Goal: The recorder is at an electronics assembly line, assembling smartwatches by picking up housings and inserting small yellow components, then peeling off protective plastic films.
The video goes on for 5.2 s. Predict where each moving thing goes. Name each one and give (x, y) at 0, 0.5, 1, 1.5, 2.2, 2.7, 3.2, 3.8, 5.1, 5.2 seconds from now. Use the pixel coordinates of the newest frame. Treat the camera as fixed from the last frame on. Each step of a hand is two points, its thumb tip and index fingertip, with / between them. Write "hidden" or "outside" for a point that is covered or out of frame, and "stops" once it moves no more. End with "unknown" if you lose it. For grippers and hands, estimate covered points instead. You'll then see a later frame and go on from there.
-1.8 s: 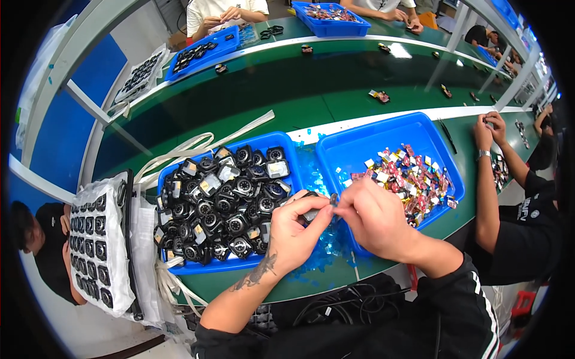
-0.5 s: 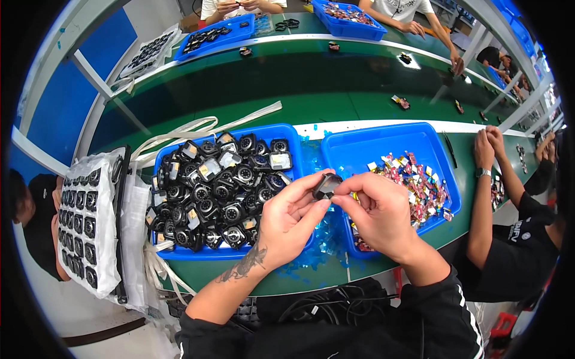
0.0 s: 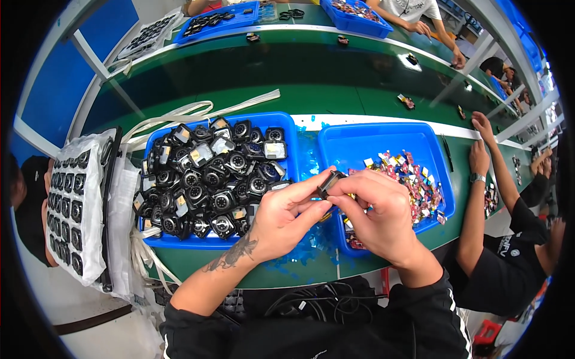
black smartwatch housing: (329, 184) (332, 184) (336, 189) (334, 181) (332, 189) (331, 197) (336, 195) (334, 95) (386, 102) (386, 102)
red circuit board with yellow battery: (326, 214) (328, 210) (329, 207) (331, 203) (346, 210) (342, 208) (352, 190) (326, 92) (381, 99) (381, 99)
left hand: (325, 207)/(330, 169) (325, 205)/(329, 168) (326, 211)/(335, 177) (317, 196)/(325, 167) (330, 212)/(342, 195) (330, 217)/(338, 205) (331, 212)/(340, 180) (351, 239)/(361, 221) (303, 178)/(305, 170) (305, 179)/(307, 170)
right hand: (338, 199)/(339, 192) (338, 198)/(340, 192) (340, 202)/(354, 201) (336, 188)/(353, 176) (350, 204)/(347, 200) (347, 206)/(352, 192) (343, 204)/(356, 187) (333, 100)/(341, 88) (384, 154)/(388, 150) (383, 158)/(387, 153)

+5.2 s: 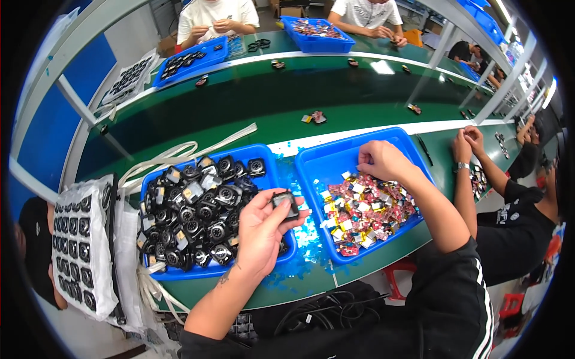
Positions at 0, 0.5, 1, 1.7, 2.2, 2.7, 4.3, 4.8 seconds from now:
black smartwatch housing: (285, 206) (280, 204) (276, 200) (271, 187) (277, 195) (304, 206) (293, 207) (292, 207)
red circuit board with yellow battery: hidden hidden hidden (369, 166) (355, 185) (335, 220) (330, 207) (330, 215)
left hand: (287, 201)/(288, 193) (289, 206)/(278, 192) (281, 201)/(278, 186) (285, 202)/(293, 195) (303, 215)/(302, 200) (333, 240)/(325, 213) (322, 223)/(318, 223) (320, 223)/(319, 218)
right hand: (360, 169)/(363, 164) (365, 157)/(371, 153) (353, 161)/(353, 154) (382, 151)/(385, 141) (383, 167)/(382, 160) (349, 200)/(342, 185) (331, 221)/(338, 181) (363, 202)/(360, 181)

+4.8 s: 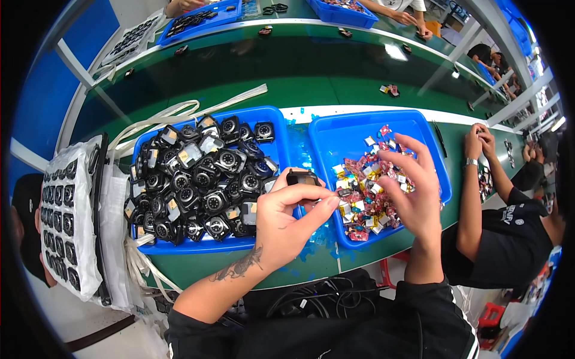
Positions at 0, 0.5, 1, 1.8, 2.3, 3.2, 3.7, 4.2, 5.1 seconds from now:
black smartwatch housing: (303, 180) (306, 178) (317, 172) (325, 180) (309, 166) (318, 176) (325, 188) (324, 180) (342, 85)
red circuit board with yellow battery: (346, 195) (343, 195) (323, 197) (329, 209) (319, 195) (337, 196) (342, 191) (338, 190) (348, 82)
left hand: (333, 203)/(332, 196) (320, 194)/(326, 167) (317, 192)/(316, 151) (321, 201)/(323, 162) (306, 181)/(294, 142) (322, 198)/(331, 181) (326, 201)/(333, 175) (323, 198)/(317, 156) (355, 247)/(384, 254)
right hand: (379, 183)/(380, 159) (363, 185)/(358, 175) (327, 184)/(328, 175) (332, 188)/(348, 184) (333, 176)/(343, 156) (342, 195)/(340, 189) (336, 194)/(346, 182) (331, 192)/(344, 170) (247, 119)/(248, 104)

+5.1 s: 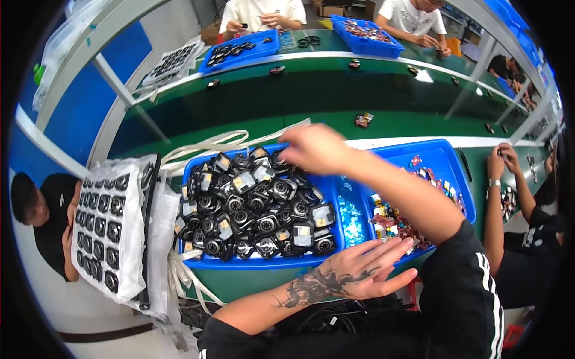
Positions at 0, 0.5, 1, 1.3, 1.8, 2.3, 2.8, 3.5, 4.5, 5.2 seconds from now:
black smartwatch housing: hidden (296, 158) (337, 208) (332, 207) (347, 220) (331, 215) (343, 211) (363, 206) (371, 213) (361, 200)
red circuit board with yellow battery: hidden hidden hidden (412, 175) (377, 222) (358, 199) (371, 215) (368, 226) (372, 242) (365, 222)
left hand: (389, 265)/(414, 269) (307, 212)/(307, 196) (341, 209)/(334, 194) (341, 206)/(335, 190) (368, 221)/(373, 213) (359, 213)/(357, 210) (349, 210)/(352, 190) (361, 224)/(359, 200) (366, 232)/(367, 204) (351, 215)/(352, 188)
right hand: (293, 152)/(293, 138) (298, 175)/(302, 159) (406, 164)/(411, 159) (410, 165)/(415, 163) (391, 209)/(398, 203) (381, 206)/(378, 200) (382, 203)/(379, 196) (372, 218)/(372, 207) (375, 224)/(391, 222) (372, 226)/(376, 214)

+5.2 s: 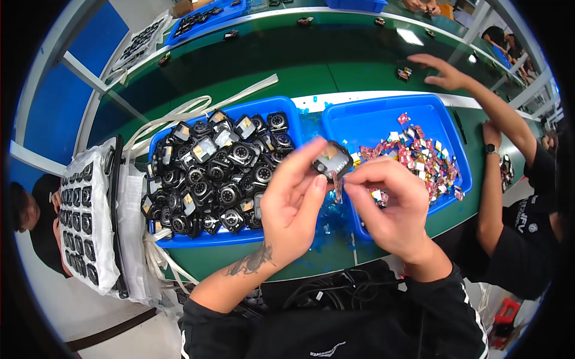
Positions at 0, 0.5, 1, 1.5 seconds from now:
black smartwatch housing: (332, 161) (336, 172) (340, 180) (346, 169)
red circuit board with yellow battery: (337, 187) (351, 192) (353, 196) (349, 189)
left hand: (319, 179)/(320, 146) (333, 191)/(348, 170) (341, 202)/(348, 190) (341, 197)/(352, 169)
right hand: (347, 192)/(349, 178) (356, 197)/(361, 173) (369, 194)/(369, 184) (355, 185)/(369, 169)

